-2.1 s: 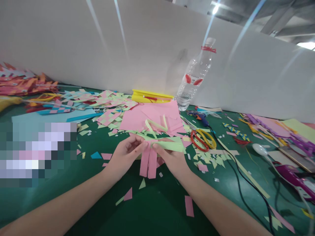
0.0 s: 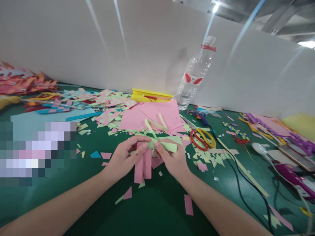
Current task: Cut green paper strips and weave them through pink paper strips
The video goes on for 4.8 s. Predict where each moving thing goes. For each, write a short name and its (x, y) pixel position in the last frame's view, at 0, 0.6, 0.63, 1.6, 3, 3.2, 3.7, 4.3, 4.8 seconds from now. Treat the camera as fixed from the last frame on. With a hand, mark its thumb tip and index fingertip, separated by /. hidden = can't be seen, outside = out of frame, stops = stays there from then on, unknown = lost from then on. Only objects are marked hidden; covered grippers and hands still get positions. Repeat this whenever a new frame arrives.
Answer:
woven pink and green paper strips: (146, 154) (145, 153) (145, 153) (135, 143) stops
folded pink paper strip: hidden hidden hidden (170, 131) (172, 128) (174, 131) (176, 129) (175, 128) (172, 128)
left hand: (147, 144)/(151, 142) (150, 143)/(150, 146) (150, 142)/(150, 146) (137, 131)/(137, 132) stops
right hand: (157, 143)/(156, 155) (158, 142)/(156, 154) (158, 141)/(156, 153) (174, 134)/(171, 127) (180, 125)/(173, 126) (180, 124)/(173, 133) (179, 124)/(177, 135) (173, 128)/(175, 132) (171, 131)/(171, 124)

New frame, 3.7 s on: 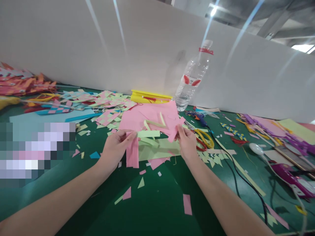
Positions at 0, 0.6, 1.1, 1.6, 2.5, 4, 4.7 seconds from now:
folded pink paper strip: (175, 130) (173, 129) (170, 129) (173, 128) (164, 148) (159, 148) (161, 148)
right hand: (178, 125)/(175, 135) (172, 129)/(174, 133) (170, 132)/(170, 125) (172, 130)/(172, 131) (166, 139)/(164, 131) (166, 134)/(164, 131) (165, 136)/(162, 134)

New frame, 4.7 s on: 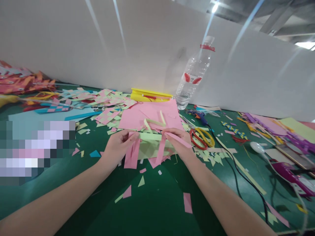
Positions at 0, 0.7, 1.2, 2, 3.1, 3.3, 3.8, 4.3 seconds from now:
woven pink and green paper strips: (134, 147) (135, 148) (136, 149) (137, 153) (138, 156) stops
folded pink paper strip: (161, 146) (162, 150) (160, 153) (155, 156) (148, 160) (146, 160) stops
left hand: (140, 134)/(139, 137) (141, 136)/(140, 140) (143, 136)/(142, 139) (145, 140)/(144, 143) (147, 138)/(145, 144) (146, 138)/(144, 143) (151, 143)/(150, 143) (151, 143)/(150, 145)
right hand: (165, 135)/(162, 132) (163, 136)/(161, 134) (161, 136)/(160, 134) (161, 136)/(158, 136) (159, 143)/(152, 137) (155, 141)/(154, 136) (153, 143)/(153, 143) (153, 144)/(152, 143)

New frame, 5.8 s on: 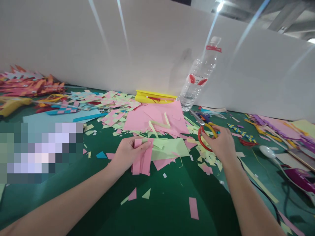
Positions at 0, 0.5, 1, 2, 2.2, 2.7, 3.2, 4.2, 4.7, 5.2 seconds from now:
woven pink and green paper strips: (142, 155) (139, 144) (140, 138) (141, 146) (141, 146) (140, 146) (141, 145) (138, 145) (142, 151) (146, 160)
folded pink paper strip: (147, 158) (141, 149) hidden hidden hidden hidden hidden (143, 149) (147, 152) (153, 163)
red and yellow handled scissors: (205, 130) (185, 135) (181, 141) (179, 145) (179, 145) (179, 144) (180, 145) (193, 132) (192, 135) (196, 138)
left hand: (152, 142)/(149, 146) (145, 136)/(144, 137) (139, 139)/(144, 138) (142, 146)/(148, 146) (142, 146)/(148, 147) (143, 145)/(150, 145) (143, 144)/(150, 145) (141, 134)/(141, 136) (141, 134)/(143, 136) (151, 146)/(151, 140)
right hand: (202, 133)/(211, 128) (185, 144)/(186, 130) (185, 147)/(186, 133) (182, 150)/(182, 135) (183, 150)/(182, 135) (183, 149)/(183, 136) (184, 149)/(183, 137) (191, 136)/(198, 127) (194, 136)/(200, 127) (172, 147)/(168, 137)

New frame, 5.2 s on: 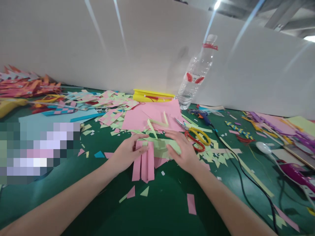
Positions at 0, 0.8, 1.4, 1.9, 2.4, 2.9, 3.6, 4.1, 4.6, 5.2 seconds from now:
woven pink and green paper strips: (144, 159) (142, 158) (144, 159) (146, 160) (147, 161) (149, 159) (150, 162) (153, 165) stops
folded pink paper strip: (151, 161) (149, 160) (150, 160) (152, 161) (154, 163) (155, 161) (157, 164) (159, 166) stops
left hand: (149, 144)/(149, 138) (148, 142)/(149, 140) (150, 144)/(150, 141) (149, 143)/(151, 142) (151, 144)/(151, 144) (149, 141)/(150, 139) (151, 145)/(152, 144) (151, 149)/(153, 148) stops
right hand: (170, 145)/(165, 135) (156, 143)/(153, 140) (158, 142)/(154, 142) (159, 143)/(154, 142) (159, 144)/(153, 144) (160, 142)/(155, 141) (161, 145)/(154, 145) (161, 147)/(155, 147) (159, 150)/(156, 147) (158, 148)/(156, 146)

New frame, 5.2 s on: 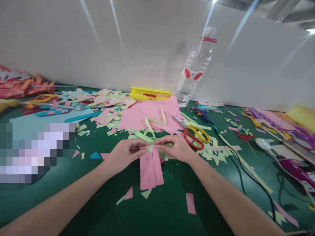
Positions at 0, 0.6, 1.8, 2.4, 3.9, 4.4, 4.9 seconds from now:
folded green paper strip: (143, 136) (143, 136) (143, 136) (143, 136) (145, 136) (125, 129) (118, 131)
left hand: (150, 149)/(150, 148) (149, 150)/(150, 149) (146, 145)/(149, 145) (148, 147)/(149, 148) (139, 141)/(144, 139) (117, 126)/(128, 123) (111, 120)/(120, 127)

